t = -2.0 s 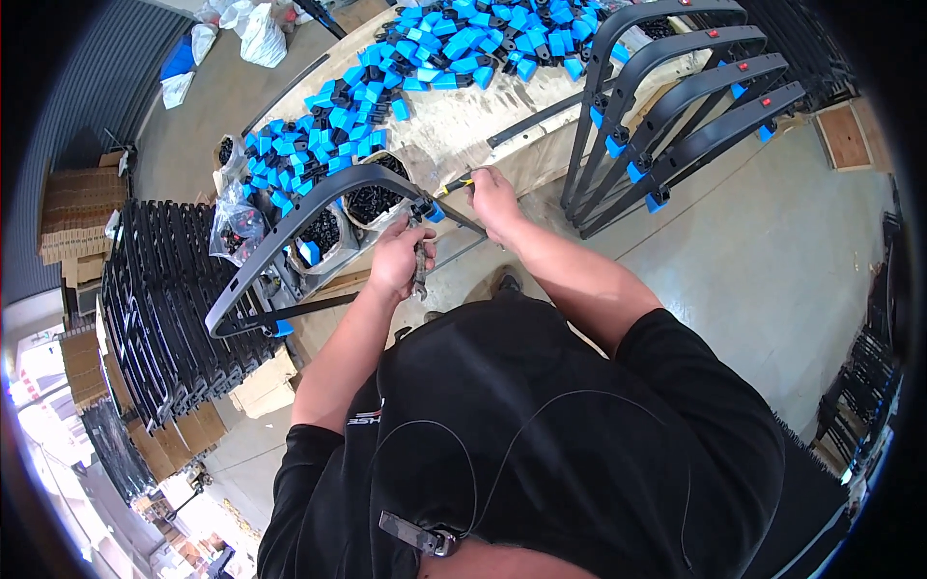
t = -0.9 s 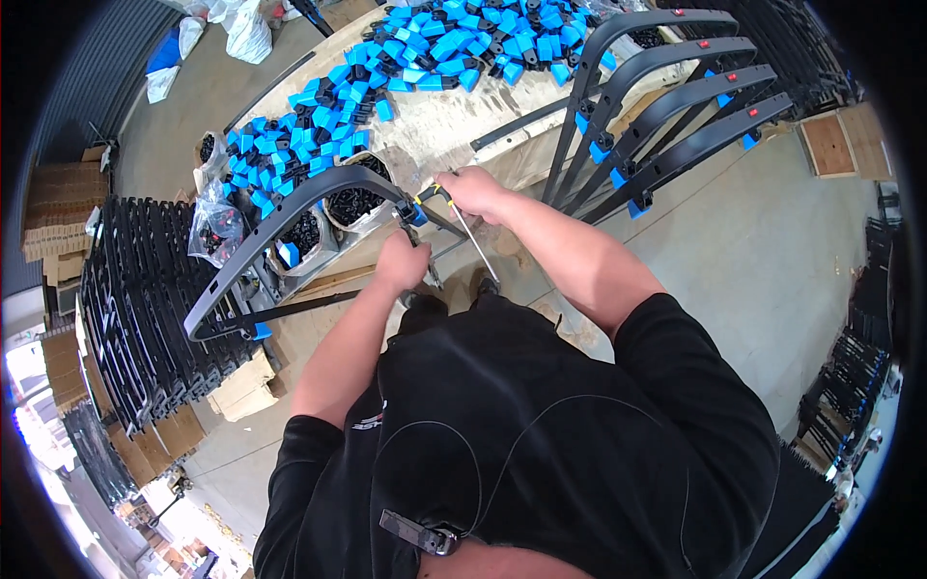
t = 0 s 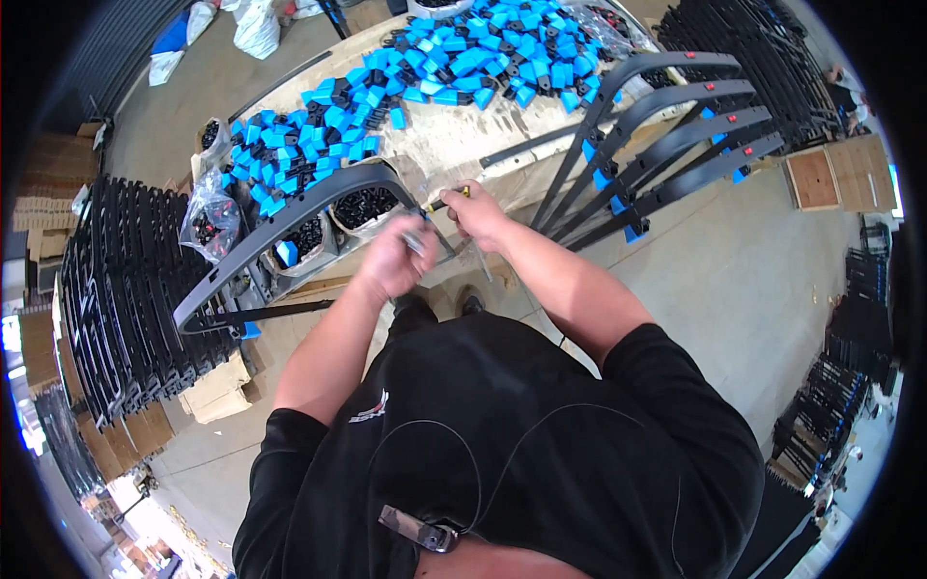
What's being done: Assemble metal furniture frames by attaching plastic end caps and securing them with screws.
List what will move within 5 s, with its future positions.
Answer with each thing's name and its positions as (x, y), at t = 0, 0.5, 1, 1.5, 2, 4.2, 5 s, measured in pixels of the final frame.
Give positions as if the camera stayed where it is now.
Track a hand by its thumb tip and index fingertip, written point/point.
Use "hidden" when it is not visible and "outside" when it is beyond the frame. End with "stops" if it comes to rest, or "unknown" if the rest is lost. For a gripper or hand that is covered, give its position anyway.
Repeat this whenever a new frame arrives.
black metal frame with blue caps: (272, 229) (268, 240) (273, 237) (271, 239) (274, 241) (273, 237) (296, 228)
silver wrench: (413, 243) (430, 269) (419, 245) (436, 274) (432, 266) (422, 279) (298, 257)
yellow and black T-handle hex key: (452, 198) (458, 202) (461, 199) (460, 201) (462, 202) (460, 201) (321, 230)
left hand: (419, 228)/(429, 236) (434, 264)/(422, 259) (435, 244)/(437, 252) (442, 254)/(436, 262) (439, 257)/(421, 257) (422, 258)/(414, 257) (320, 308)/(312, 298)
right hand: (440, 199)/(449, 201) (431, 209)/(457, 200) (433, 209)/(458, 202) (431, 210)/(458, 201) (433, 209)/(458, 200) (454, 236)/(466, 215) (420, 290)/(424, 270)

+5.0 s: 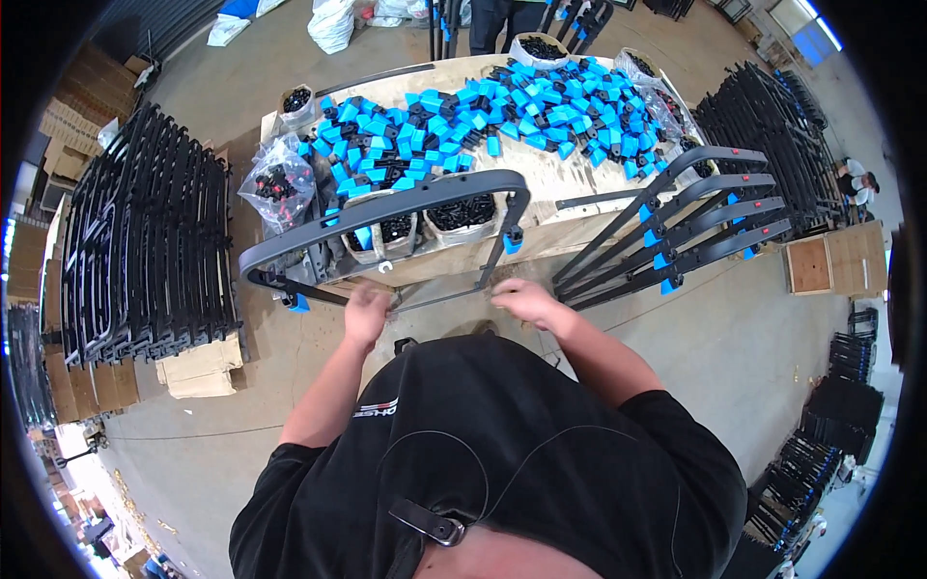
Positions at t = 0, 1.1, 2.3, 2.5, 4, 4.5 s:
black metal frame with blue caps: (380, 211) (398, 225) (396, 238) (402, 237) (354, 227) (354, 227)
left hand: (385, 295)/(373, 283) (311, 291)/(301, 290) (316, 301)/(301, 293) (322, 305)/(312, 288) (261, 222)/(261, 215) (280, 192)/(275, 185)
right hand: (492, 298)/(495, 283) (511, 238)/(530, 239) (508, 257)/(531, 241) (510, 262)/(528, 241) (359, 178)/(368, 170) (358, 179)/(368, 171)

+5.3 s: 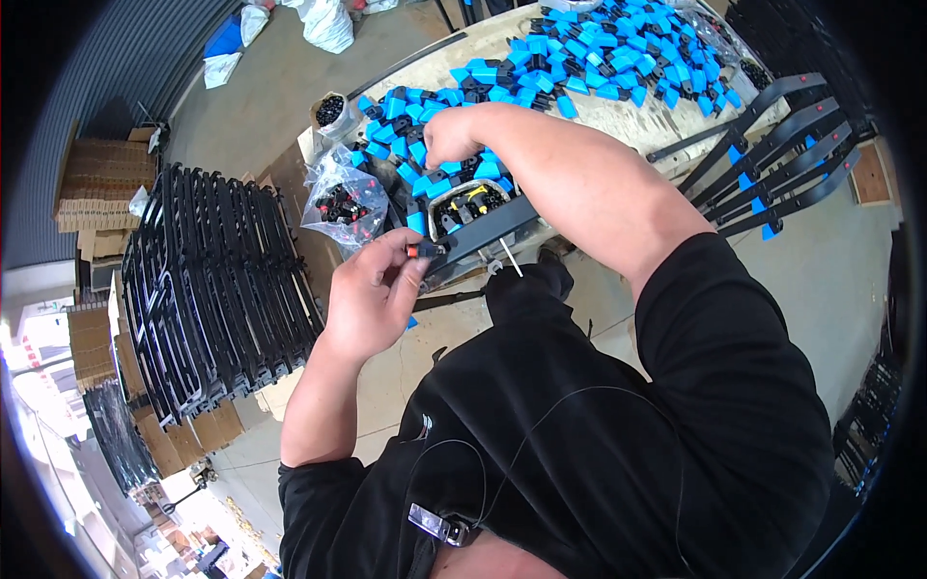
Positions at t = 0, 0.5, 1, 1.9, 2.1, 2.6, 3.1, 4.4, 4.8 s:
black metal frame with blue caps: (471, 239) (478, 235) (470, 231) (488, 289) (539, 293) (790, 248) (839, 195) (805, 195) (805, 195)
red and black plastic clip: (423, 250) (430, 247) (438, 237) (462, 282) (462, 282) (717, 221) (810, 171) (820, 169) hidden
left hand: (423, 266)/(418, 244) (440, 266)/(434, 233) (450, 270)/(443, 223) (399, 317)/(388, 314) (429, 331)/(418, 333) (772, 296)/(773, 292) (835, 248)/(829, 242) (575, 361)/(568, 355) (533, 448)/(536, 456)
right hand: (433, 171)/(438, 158) (428, 165)/(434, 154) (449, 153)/(450, 148) (499, 234)/(507, 220) (657, 272)/(656, 241) (854, 250)/(844, 253) (813, 359)/(807, 362) (727, 329)/(725, 327) (713, 288)/(714, 285)

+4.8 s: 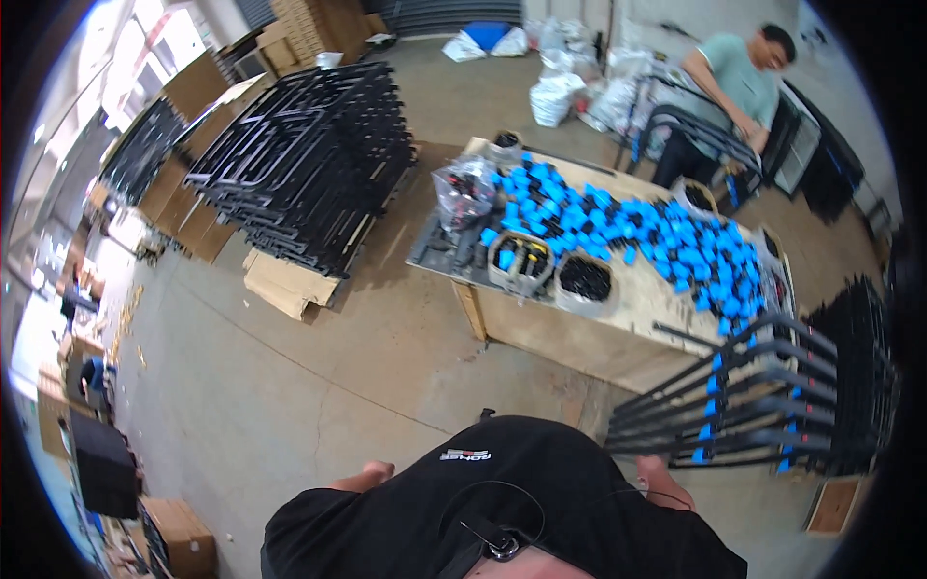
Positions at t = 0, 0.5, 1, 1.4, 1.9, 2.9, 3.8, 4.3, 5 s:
bare black metal frame: hidden hidden hidden hidden (222, 155) (222, 155) (222, 155) (223, 151) (197, 113)
left hand: (395, 465)/(391, 475) (387, 413)/(387, 419) (355, 431)/(358, 438) (308, 453)/(313, 462) (238, 365)/(242, 373) (180, 341)/(181, 346) (188, 254)/(188, 256) (193, 167)/(193, 171) (159, 123)/(159, 127)
right hand: (632, 473)/(635, 473) (490, 346)/(495, 348) (374, 300)/(379, 304) (309, 282)/(313, 285) (234, 197)/(237, 197) (227, 188)/(237, 175) (227, 159)/(236, 155) (229, 165)/(238, 159) (223, 145)/(223, 151)

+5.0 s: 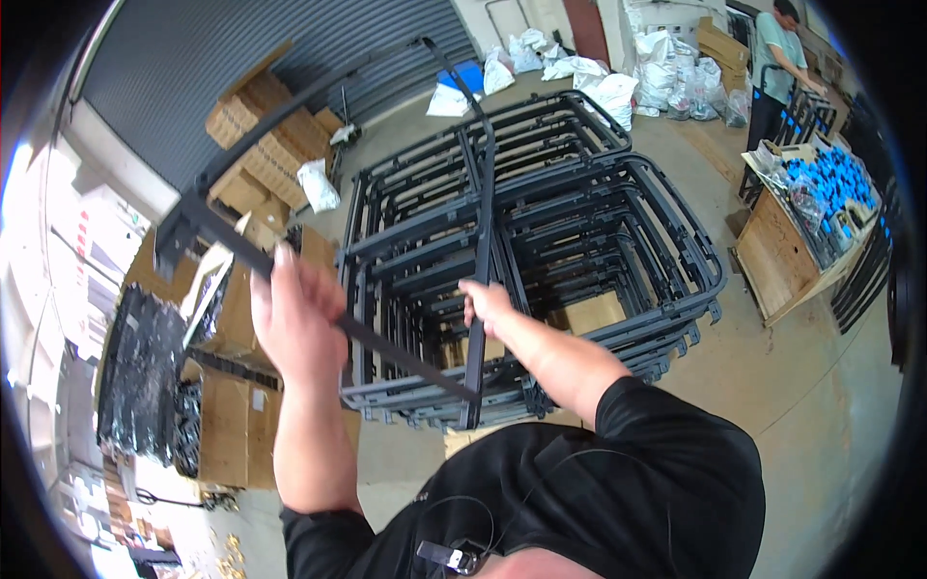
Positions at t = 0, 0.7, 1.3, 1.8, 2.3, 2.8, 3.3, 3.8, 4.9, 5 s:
bare black metal frame: (348, 217) (246, 315) (583, 358) hidden hidden (887, 363) hidden (888, 287) (855, 256) (853, 249)
left hand: (281, 252)/(289, 269) (220, 571)/(238, 578) (416, 543)/(424, 537) (619, 522)/(613, 519) (679, 500)/(675, 503) (829, 316)/(829, 329) (878, 255)/(879, 272) (883, 261)/(883, 273) (856, 240)/(858, 249) (854, 233)/(856, 241)
right hand: (459, 283)/(466, 295) (709, 94)/(633, 85) unknown

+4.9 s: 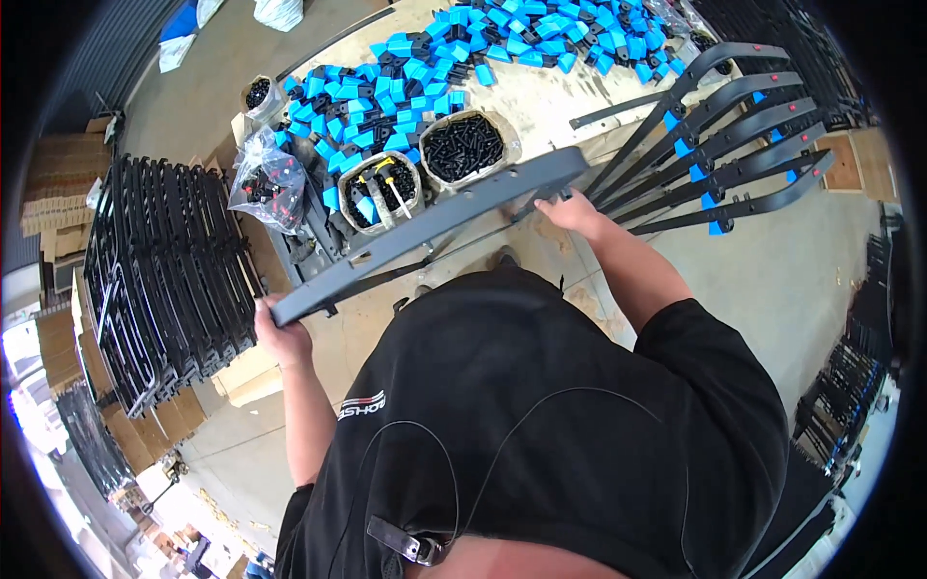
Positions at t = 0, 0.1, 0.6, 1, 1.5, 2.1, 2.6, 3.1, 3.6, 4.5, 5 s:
bare black metal frame: (432, 224) (422, 211) (401, 172) (408, 164) (388, 176) stops
left hand: (255, 305)/(275, 310) (248, 292)/(267, 297) (240, 263)/(253, 260) (312, 189)/(300, 207) (311, 193)/(302, 210) (311, 194)/(301, 210) (310, 192)/(300, 210) (310, 191)/(300, 210) (309, 192)/(299, 211) (307, 192)/(297, 213) (297, 195)/(286, 205)
right hand: (538, 202)/(543, 194) (540, 202)/(551, 196) (590, 133)/(595, 134) (465, 181)/(462, 160) (451, 152)/(445, 143) (441, 159)/(440, 150) (449, 142)/(449, 138) (467, 117)/(467, 119) (471, 116)/(470, 118) (448, 141)/(451, 139) (468, 144)/(465, 151)

